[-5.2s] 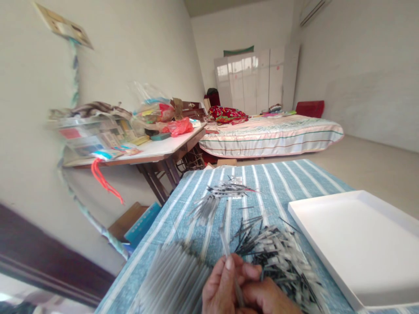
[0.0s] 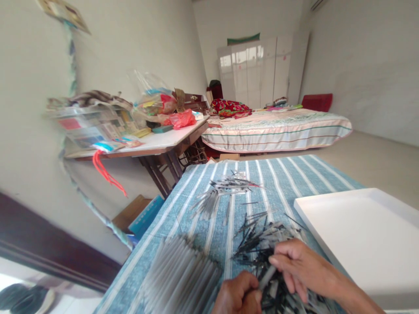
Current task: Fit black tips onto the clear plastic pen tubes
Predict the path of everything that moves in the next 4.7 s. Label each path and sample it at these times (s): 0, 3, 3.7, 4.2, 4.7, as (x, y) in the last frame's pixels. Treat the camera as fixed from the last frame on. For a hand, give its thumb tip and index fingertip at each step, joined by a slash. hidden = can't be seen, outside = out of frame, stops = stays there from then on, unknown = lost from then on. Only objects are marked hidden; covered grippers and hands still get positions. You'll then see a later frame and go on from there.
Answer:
clear plastic pen tube: (265, 281) (174, 214) (176, 273) hidden hidden
left hand: (257, 297)/(258, 307) (186, 222)/(186, 227) (181, 275)/(181, 281) (220, 220)/(219, 225) unknown
right hand: (269, 260)/(282, 273) outside (284, 242)/(285, 240) (284, 237)/(284, 240) (283, 234)/(282, 238)

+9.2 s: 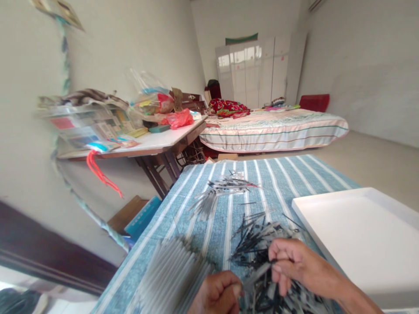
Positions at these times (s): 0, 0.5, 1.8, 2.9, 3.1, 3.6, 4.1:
clear plastic pen tube: (256, 276) (254, 267) (245, 268) (186, 232) hidden hidden hidden
left hand: (243, 282)/(241, 303) (244, 277)/(242, 298) (243, 252)/(243, 257) (186, 232)/(187, 234) (214, 206)/(212, 204) (237, 199)/(234, 194) (247, 281)/(252, 279)
right hand: (270, 261)/(273, 265) (269, 253)/(271, 264) (249, 282)/outside (277, 243)/(277, 248) (276, 243)/(277, 250) (281, 234)/(280, 241) (270, 244)/(284, 268)

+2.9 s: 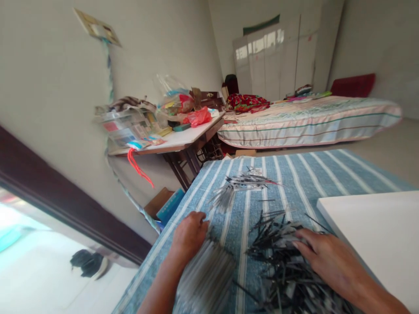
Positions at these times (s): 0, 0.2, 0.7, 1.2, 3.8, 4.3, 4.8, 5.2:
clear plastic pen tube: hidden hidden hidden (275, 260) (271, 264) (270, 264) (270, 262) (230, 238)
left hand: (205, 221)/(207, 223) (231, 199)/(229, 197) (254, 193)/(251, 188) (263, 272)/(269, 271) unknown
right hand: (297, 241)/(296, 246) (295, 241)/(296, 248) (301, 233)/(300, 239) (287, 240)/(304, 266) (279, 253)/(289, 270) (282, 253)/(287, 257) (285, 247)/(293, 260) (298, 226)/(311, 246)

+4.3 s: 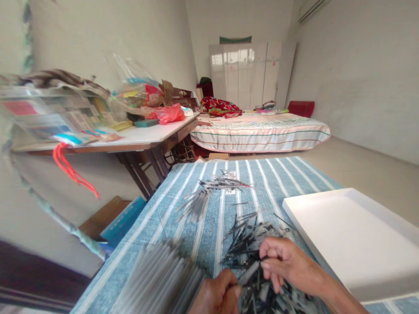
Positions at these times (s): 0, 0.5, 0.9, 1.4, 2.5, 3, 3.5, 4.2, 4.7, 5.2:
clear plastic pen tube: (248, 275) (249, 273) (206, 254) (237, 250) (159, 284) hidden hidden hidden hidden hidden
left hand: (240, 285)/(237, 302) (236, 288)/(238, 311) (209, 263)/(211, 270) (240, 247)/(241, 250) (161, 285)/(159, 293) (199, 218)/(197, 217) (232, 205)/(229, 199) (242, 286)/(239, 299) (241, 295)/outside (248, 288)/outside
right hand: (260, 260)/(263, 263) (263, 254)/(270, 266) (273, 230)/(284, 247) (246, 282)/(258, 310) (266, 245)/(269, 247) unknown

